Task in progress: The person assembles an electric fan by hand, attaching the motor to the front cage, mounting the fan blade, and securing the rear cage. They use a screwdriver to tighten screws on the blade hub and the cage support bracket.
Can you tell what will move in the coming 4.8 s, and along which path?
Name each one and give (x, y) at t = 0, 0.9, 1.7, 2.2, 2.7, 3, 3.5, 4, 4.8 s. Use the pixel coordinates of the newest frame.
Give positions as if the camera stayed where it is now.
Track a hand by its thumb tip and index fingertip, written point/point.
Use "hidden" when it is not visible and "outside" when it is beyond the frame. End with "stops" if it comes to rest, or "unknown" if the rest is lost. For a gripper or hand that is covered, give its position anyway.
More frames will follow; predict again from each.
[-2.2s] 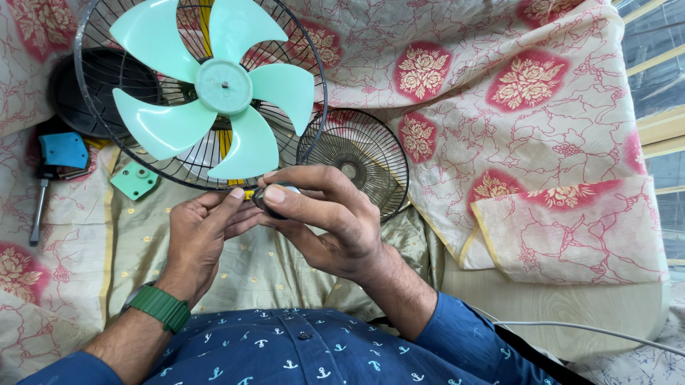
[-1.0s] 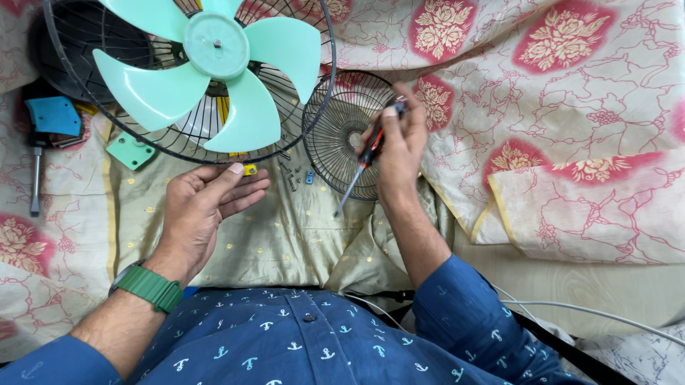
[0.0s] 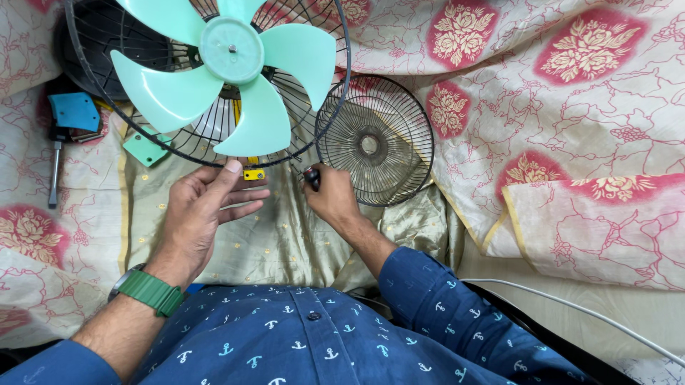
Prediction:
black and red screwdriver: (310, 176) (311, 190) (305, 176) (292, 178) (293, 171) (307, 171) (298, 212) (284, 200) (282, 187)
small metal screw: hidden hidden hidden hidden hidden hidden (266, 188) (242, 170) (248, 164)
left hand: (232, 163)/(249, 173) (236, 181)/(242, 183) (238, 182)/(243, 181) (241, 179)/(244, 179) (246, 180)/(247, 180) (245, 175)/(245, 180) (244, 172)/(245, 175) (235, 177)/(238, 169) (242, 173)/(240, 161)
right hand: (303, 179)/(305, 168) (310, 195)/(311, 176) (303, 180)/(303, 160) (293, 182)/(295, 170) (289, 180)/(297, 164) (293, 176)/(300, 170) (278, 198)/(272, 187) (248, 187)/(246, 164) (254, 179)/(251, 157)

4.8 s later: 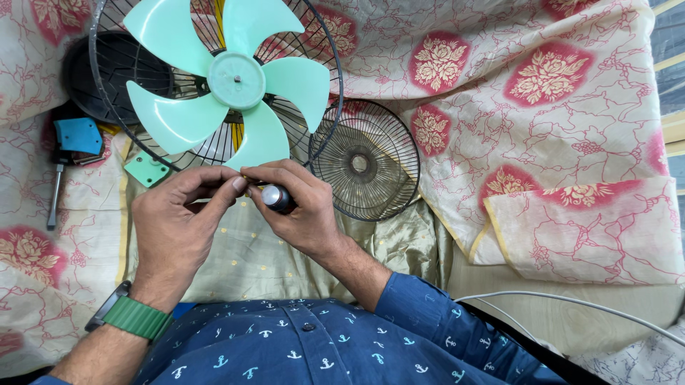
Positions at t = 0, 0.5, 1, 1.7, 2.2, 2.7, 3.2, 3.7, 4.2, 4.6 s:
black and red screwdriver: (276, 198) (281, 197) (294, 188) (285, 197) (284, 195) (299, 169) (316, 159) (293, 170) (282, 174) (274, 180)
small metal screw: (243, 176) (241, 174) (249, 181) (252, 186) stops
left hand: (238, 185)/(235, 174) (233, 185)/(228, 171) (238, 195)/(236, 178) (245, 200)/(243, 184) (243, 200)/(241, 186) (244, 198)/(242, 184) (248, 201)/(246, 186) (243, 197)/(243, 185) (243, 197)/(242, 184) (247, 201)/(242, 184)
right hand: (248, 191)/(246, 170) (252, 187)/(253, 170) (263, 181)/(268, 170) (257, 193)/(257, 177) (256, 192)/(257, 175) (294, 174)/(291, 125) (323, 156)/(346, 107) (303, 180)/(340, 145) (288, 182)/(323, 151) (257, 198)/(299, 158)

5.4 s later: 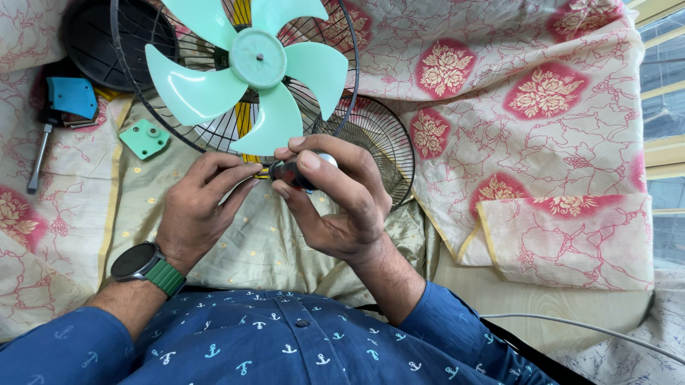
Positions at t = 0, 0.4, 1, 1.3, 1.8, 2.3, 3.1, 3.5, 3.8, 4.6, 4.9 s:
black and red screwdriver: (291, 171) (281, 170) (280, 166) (289, 164) (291, 157) (286, 152) (291, 149) (290, 148) (292, 146) (300, 148) (300, 144)
right hand: (277, 178)/(306, 154) (274, 177)/(293, 153) (279, 174)/(289, 153) (257, 175)/(270, 154) (271, 180)/(284, 155) (274, 175)/(278, 154) (278, 175)/(281, 148) (260, 170)/(275, 146) (275, 168)/(282, 147) (270, 177)/(290, 147) (279, 165)/(292, 140)

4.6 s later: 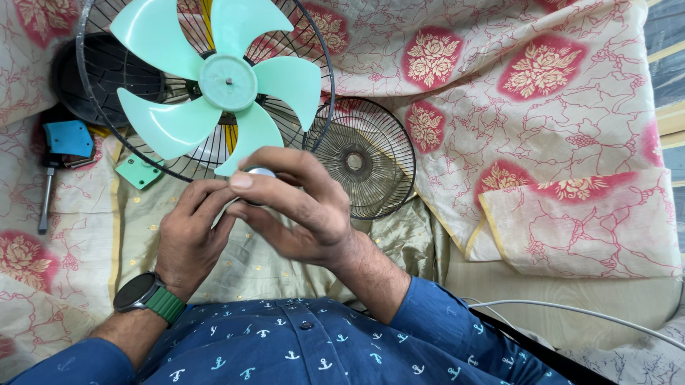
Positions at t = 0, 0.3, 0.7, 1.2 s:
black and red screwdriver: (259, 176) (259, 172) (274, 170) (258, 178)
right hand: (236, 208)/(243, 179) (245, 194)/(245, 171) (268, 182)/(271, 151) (241, 205)/(240, 181)

